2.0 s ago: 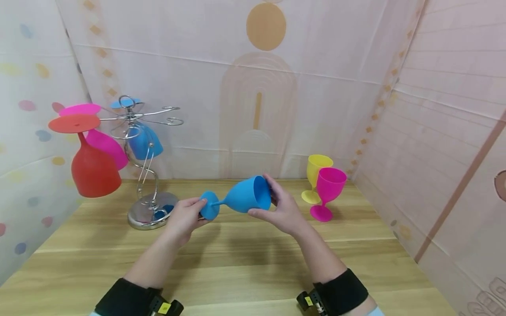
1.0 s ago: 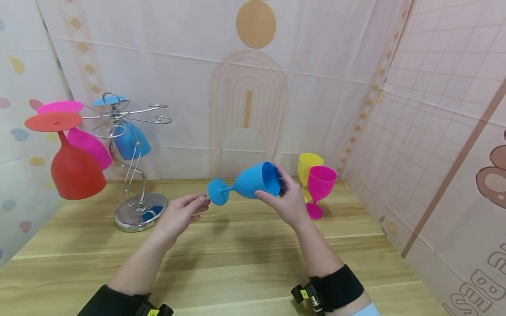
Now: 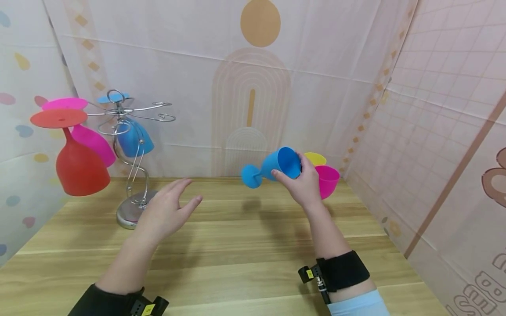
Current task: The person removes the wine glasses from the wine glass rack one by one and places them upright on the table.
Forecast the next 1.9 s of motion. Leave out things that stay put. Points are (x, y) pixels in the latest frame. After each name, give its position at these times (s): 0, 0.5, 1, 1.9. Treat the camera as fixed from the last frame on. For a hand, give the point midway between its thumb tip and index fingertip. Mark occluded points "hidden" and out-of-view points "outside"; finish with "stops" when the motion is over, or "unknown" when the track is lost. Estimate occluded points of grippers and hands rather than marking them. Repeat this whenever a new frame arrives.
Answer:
left hand: (186, 188) (183, 191) (181, 195) (182, 199)

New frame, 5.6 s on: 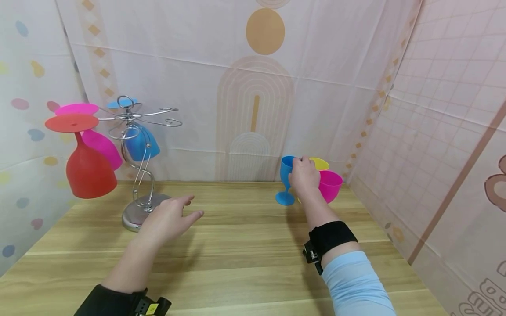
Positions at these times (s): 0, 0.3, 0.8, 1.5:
left hand: (189, 203) (187, 201) (184, 197) (175, 183)
right hand: (279, 168) (276, 167) (266, 168) (261, 178)

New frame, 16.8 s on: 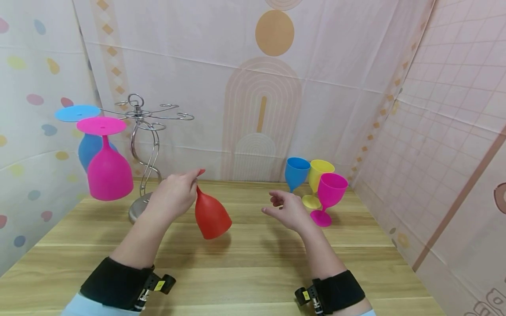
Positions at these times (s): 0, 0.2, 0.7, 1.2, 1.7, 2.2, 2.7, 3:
red plastic wine glass: (210, 212) (210, 213) (212, 216) (213, 218) (217, 216) (221, 214) (224, 210) (226, 208)
left hand: (188, 174) (186, 176) (184, 179) (181, 181) (179, 182) (181, 182) stops
right hand: (254, 200) (254, 200) (254, 200) (255, 197) (255, 190) (259, 182) (261, 179) (261, 178)

